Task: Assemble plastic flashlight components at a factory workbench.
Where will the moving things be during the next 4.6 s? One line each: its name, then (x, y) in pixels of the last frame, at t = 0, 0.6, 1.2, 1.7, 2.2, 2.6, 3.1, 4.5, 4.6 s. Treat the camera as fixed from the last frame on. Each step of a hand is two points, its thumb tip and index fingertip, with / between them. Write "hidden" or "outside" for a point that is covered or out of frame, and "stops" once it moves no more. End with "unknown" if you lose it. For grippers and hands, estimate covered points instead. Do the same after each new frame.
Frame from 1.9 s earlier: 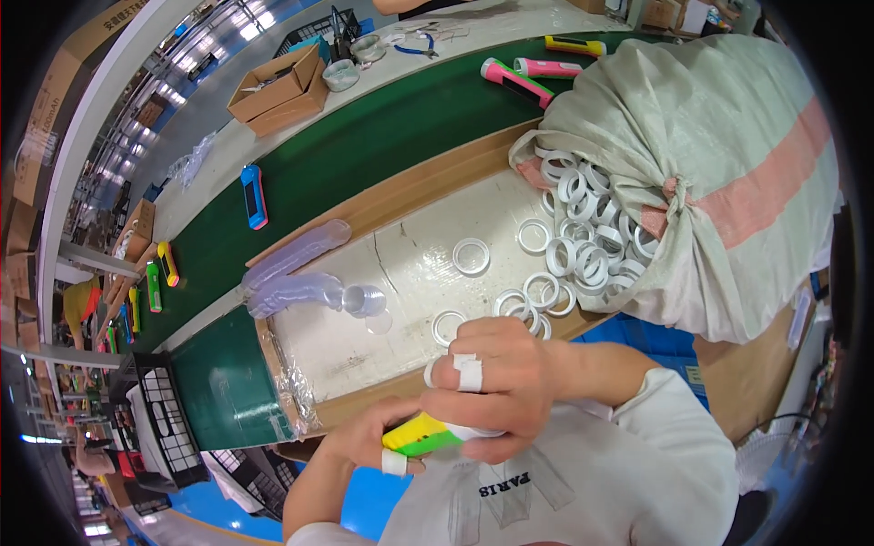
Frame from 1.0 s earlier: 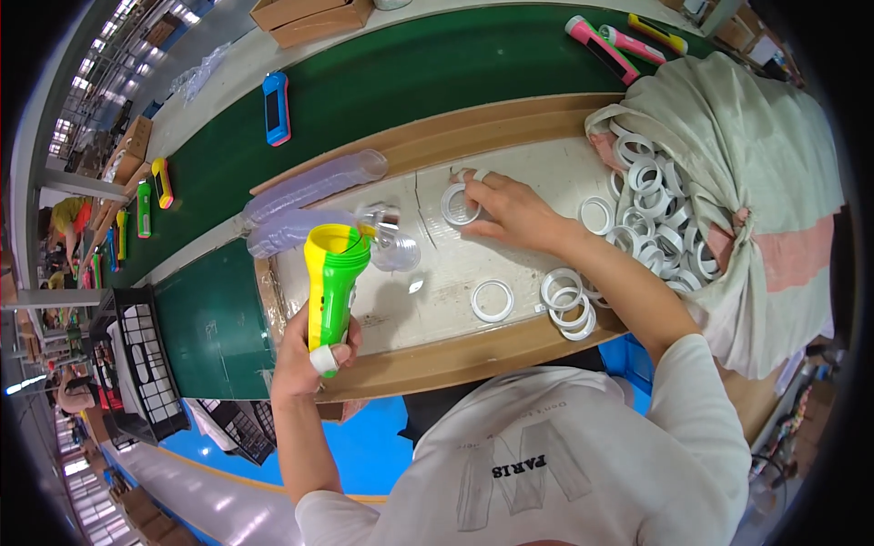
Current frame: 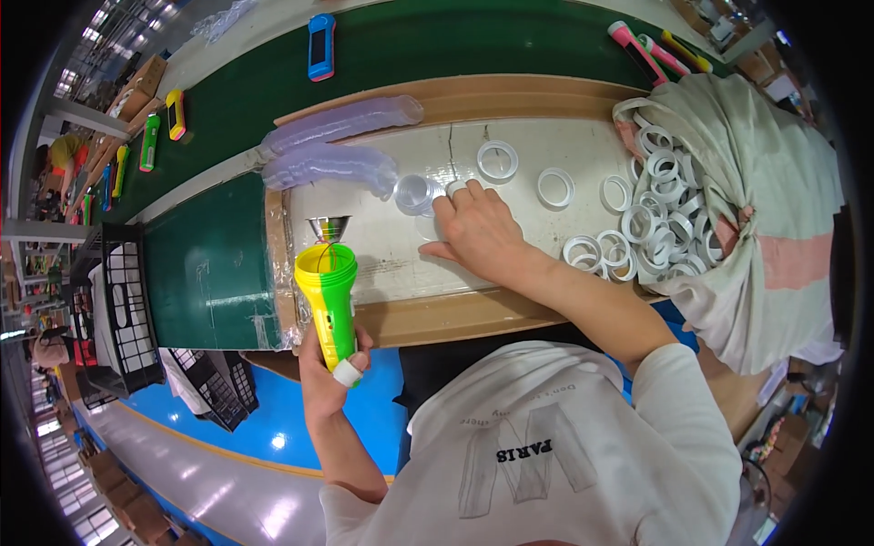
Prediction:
yellow and green flashlight: (330, 307) (325, 310) (436, 314) (523, 294) (561, 278) (582, 301) (534, 249) (603, 322) (618, 334)
white plastic ring: (457, 195) (500, 238) (510, 242) (561, 245) (599, 240) (656, 282) hidden (635, 242) (651, 256)
clear plastic lens disc: (430, 225) (499, 239) (510, 242) hidden hidden hidden hidden hidden hidden
left hand: (370, 355)/(342, 304) (370, 357)/(346, 317) (426, 371)/(403, 299) (486, 358)/(466, 280) (493, 333)/(507, 253) (506, 349)/(523, 271) (479, 279)/(530, 241) (559, 358)/(583, 330) (567, 374)/(596, 338)
right hand: (437, 246)/(452, 216) (516, 247)/(511, 212) (505, 273)/(496, 210) (544, 279)/(543, 220) (573, 275)/(570, 220) (592, 317)/(607, 245) (569, 200)/(538, 191) (641, 242)/(609, 229) (657, 260)/(623, 242)

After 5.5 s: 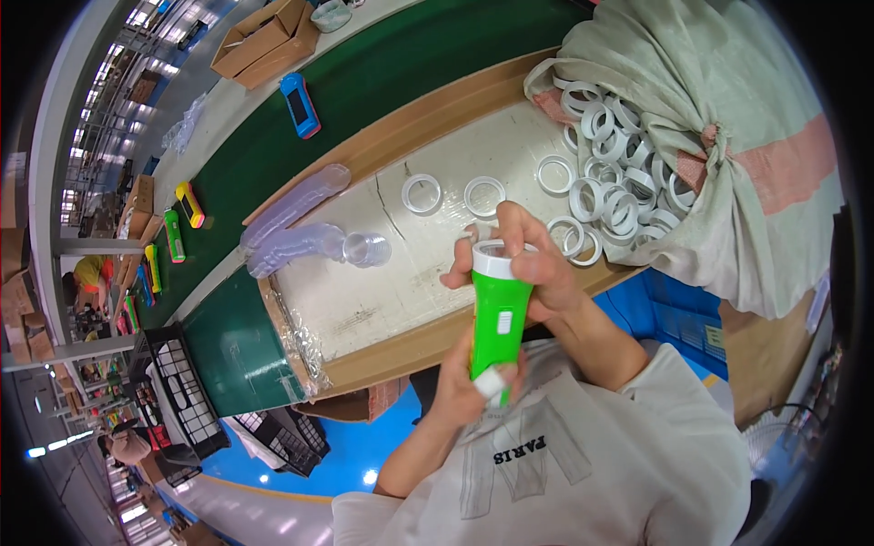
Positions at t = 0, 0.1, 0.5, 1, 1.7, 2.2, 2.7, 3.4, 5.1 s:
yellow and green flashlight: (498, 328) (486, 309) (471, 300) (478, 304) (482, 31) stops
blue and pink flashlight: (299, 105) (299, 105) (299, 105) (299, 105) (299, 105) (299, 105) (315, 83) (390, 243) (440, 313)
white plastic ring: (421, 194) (421, 194) (421, 194) (421, 194) (421, 195) (437, 204) (449, 184) (466, 186) (541, 260)
white plastic ring: (503, 259) (502, 253) (482, 238) (503, 253) (481, 11) stops
left hand: (498, 360)/(499, 327) (502, 346)/(486, 315) (491, 330)/(487, 302) (501, 346)/(489, 317) (347, 141)/(336, 121) (347, 219)/(345, 198) (352, 111)/(339, 96) (288, 327)/(297, 314) (268, 322)/(317, 304)
right hand: (518, 265)/(517, 254) (503, 265)/(510, 250) (486, 220)/(477, 216) (517, 268)/(518, 252) (430, 220)/(414, 173) (451, 238)/(427, 183) (461, 218)/(441, 161) (463, 223)/(462, 136) (525, 302)/(515, 244)

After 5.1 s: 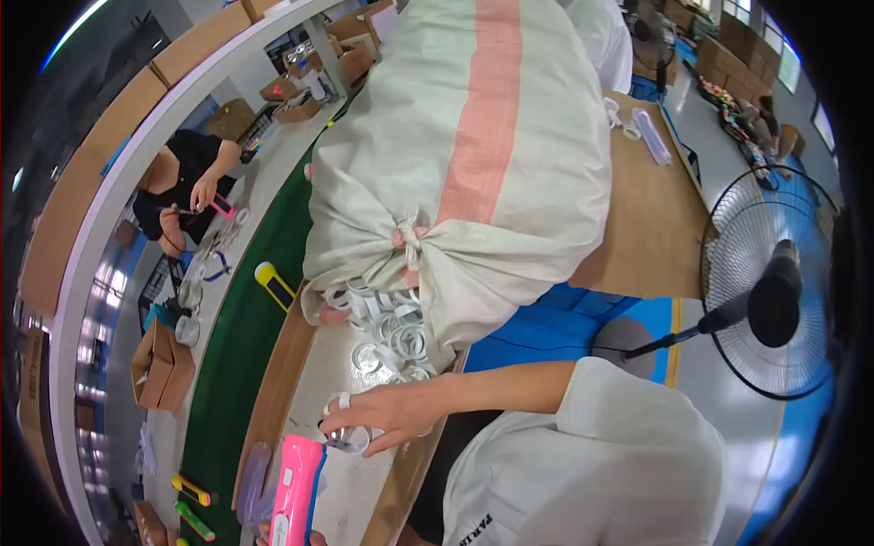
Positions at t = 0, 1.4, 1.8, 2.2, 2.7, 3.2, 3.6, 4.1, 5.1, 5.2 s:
blue and pink flashlight: (296, 494) (429, 447) (456, 436) (420, 403) (385, 388) (384, 447) (348, 458) (326, 410) (350, 448) (347, 470)
white plastic ring: (348, 433) hidden hidden hidden hidden (357, 380) (342, 411) (341, 400) (339, 374) (345, 382)
left hand: outside/(279, 525) (400, 456)/(380, 424) (421, 448)/(386, 413) (401, 429)/(377, 406) (391, 425)/(362, 396) (387, 459)/(402, 421) (382, 462)/(341, 440) (355, 450)/(309, 399) (415, 448)/(413, 410) (396, 482)/(420, 425)
right hand: (372, 456)/(329, 436) (407, 365)/(401, 370) (449, 359)/(418, 346) (404, 347)/(385, 341) (361, 331)/(358, 340) (354, 363)/(331, 369) (323, 401)/(311, 405) (314, 377)/(307, 369) (334, 362)/(339, 367) (350, 361)/(354, 377)

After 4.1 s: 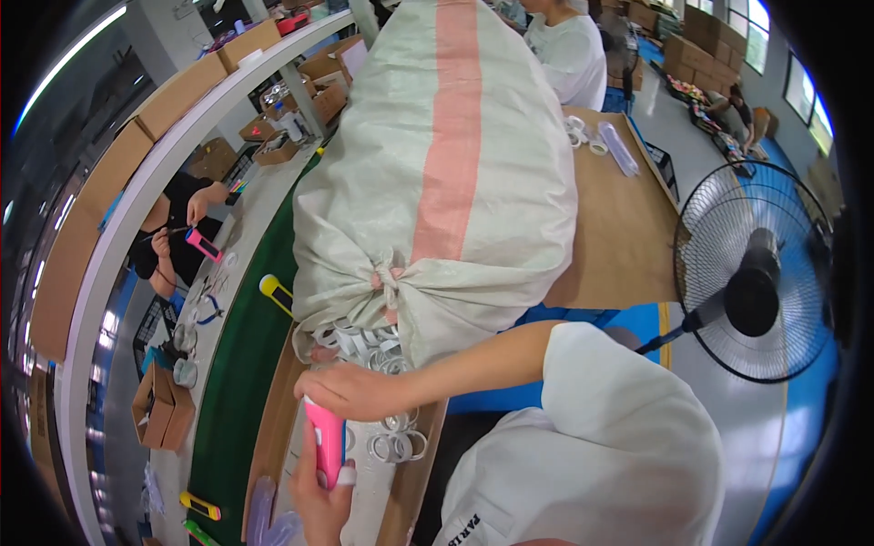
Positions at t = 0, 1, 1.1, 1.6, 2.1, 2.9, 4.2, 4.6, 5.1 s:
blue and pink flashlight: (326, 440) (380, 459) (381, 472) (384, 439) (405, 453) (383, 430) (389, 453) (361, 489) (368, 521)
white plastic ring: (339, 430) (335, 408) (341, 414) (352, 410) (371, 411) (345, 395) (358, 414) (314, 462) (332, 476)
left hand: (356, 476)/(310, 431) (409, 469)/(405, 436) (393, 499)/(411, 449) (423, 448)/(399, 433) (434, 466)/(420, 434) (423, 444)/(393, 423) (423, 459)/(395, 443) (404, 494)/(391, 471) outside/(402, 508)
right hand: (313, 412)/(306, 404) (330, 398)/(335, 402) (344, 396)/(349, 409) (346, 418)/(337, 406) (376, 423)/(366, 411) (341, 390)/(330, 389) (345, 418)/(345, 417) (308, 455)/(307, 454) (341, 467)/(335, 468)

